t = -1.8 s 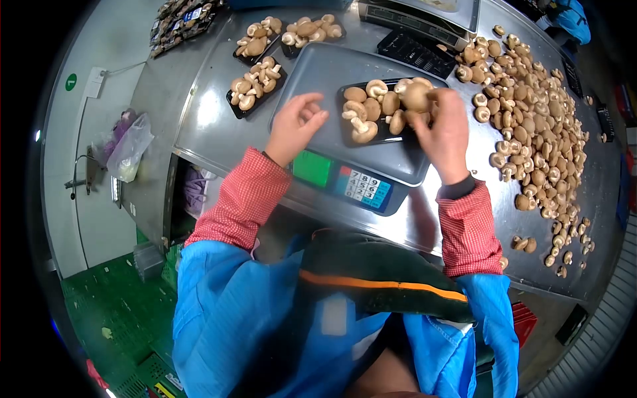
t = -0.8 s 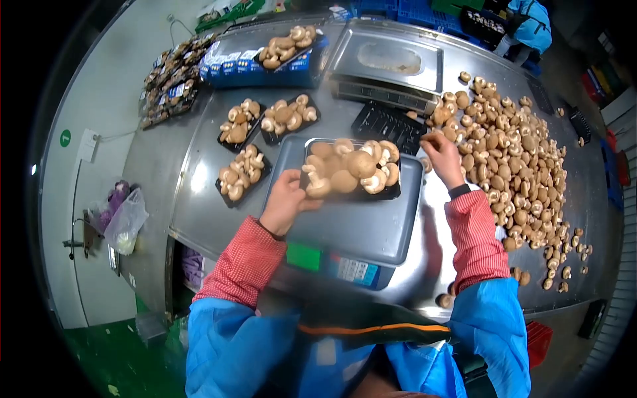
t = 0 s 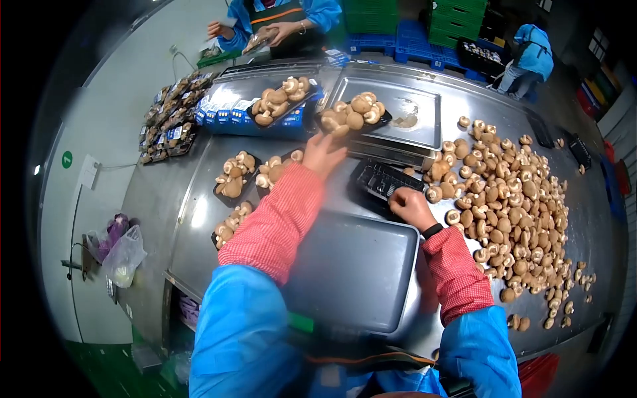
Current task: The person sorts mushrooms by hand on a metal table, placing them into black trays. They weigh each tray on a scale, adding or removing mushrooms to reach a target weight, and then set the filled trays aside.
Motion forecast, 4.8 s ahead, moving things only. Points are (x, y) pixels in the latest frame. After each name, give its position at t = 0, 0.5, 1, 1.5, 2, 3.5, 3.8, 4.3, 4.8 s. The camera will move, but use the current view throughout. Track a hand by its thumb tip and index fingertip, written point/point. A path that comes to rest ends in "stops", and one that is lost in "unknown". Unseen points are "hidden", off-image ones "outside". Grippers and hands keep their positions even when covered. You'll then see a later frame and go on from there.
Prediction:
black plastic mushroom tray: (388, 185) (438, 269) (528, 345) (522, 308) (508, 299) (378, 279) (358, 281) (352, 278) (352, 278)
brown mushroom with white stem: hidden hidden hidden hidden hidden (473, 291) (464, 285) (427, 300) hidden
left hand: (330, 134)/(325, 134) (418, 257)/(423, 235) (480, 288)/(479, 254) (491, 297)/(512, 253) (501, 312)/(505, 272) (380, 258)/(384, 239) (353, 254)/(360, 235) (279, 275)/(281, 265) (306, 295)/(301, 283)
right hand: (392, 203)/(394, 201) (438, 300)/(455, 289) (544, 344)/(550, 342) (536, 299)/(541, 295) (527, 289)/(524, 285) (471, 296)/(483, 286) (465, 285)/(470, 279) (438, 301)/(435, 293) (350, 296)/(358, 293)

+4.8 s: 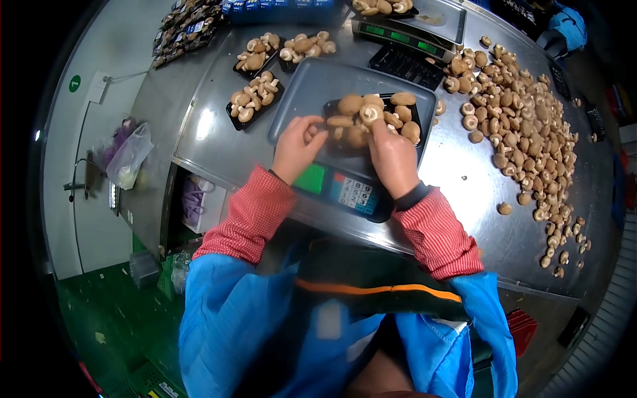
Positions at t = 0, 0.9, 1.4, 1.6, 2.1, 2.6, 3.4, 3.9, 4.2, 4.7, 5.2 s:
black plastic mushroom tray: (372, 123) (361, 128) (313, 20) outside outside stops
black plastic mushroom tray: (407, 67) (407, 67) (405, 70) (405, 68) (425, 52) (463, 183) (509, 208) (503, 198) (513, 211) (491, 196) (388, 127)
left hand: (324, 134)/(321, 123) (314, 130)/(318, 118) (277, 43)/(275, 34) (278, 15)/(274, 11) (329, 18)/(341, 26) (458, 153)/(464, 144) (483, 146)/(493, 107) (503, 209)/(516, 173) (507, 228)/(528, 191) (495, 175)/(490, 169) (383, 99)/(385, 95)
right hand: (370, 136)/(378, 134) (413, 98)/(410, 93) (405, 88)/(409, 84) (406, 85)/(408, 84) (439, 70)/(443, 70) (481, 177)/(506, 166) (527, 208)/(534, 205) (527, 196)/(526, 193) (532, 217)/(524, 204) (520, 205)/(512, 195) (478, 182)/(472, 180)

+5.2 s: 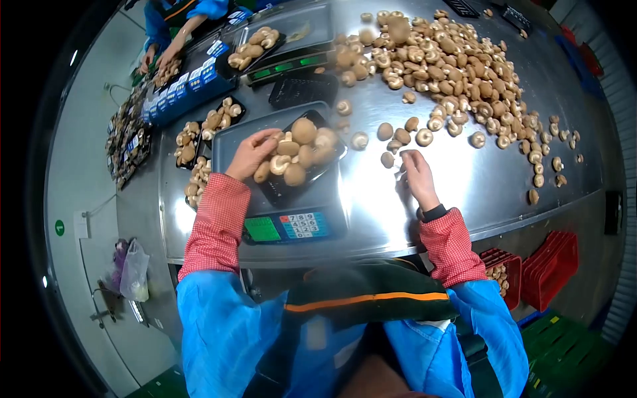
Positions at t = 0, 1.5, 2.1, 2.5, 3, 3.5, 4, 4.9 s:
black plastic mushroom tray: (297, 156) (271, 168) (272, 167) (233, 131) (194, 73) (196, 67) stops
black plastic mushroom tray: (303, 91) (303, 91) (303, 91) (305, 87) (304, 91) (305, 75) (358, 133) (497, 161)
small brown mushroom: hidden (371, 164) (346, 139) hidden hidden hidden hidden hidden
left hand: (275, 139)/(280, 132) (250, 202)/(245, 196) (243, 192)/(240, 183) (212, 167)/(207, 157) (186, 96)/(181, 97) (216, 105)/(229, 102) (332, 132)/(334, 119) (457, 122)/(440, 81)
right hand: (405, 154)/(401, 155) (369, 164)/(375, 158) (347, 121)/(349, 119) (310, 103)/(316, 98) (305, 109)/(309, 103) (314, 84)/(313, 82) (364, 171)/(374, 154) (515, 154)/(519, 149)

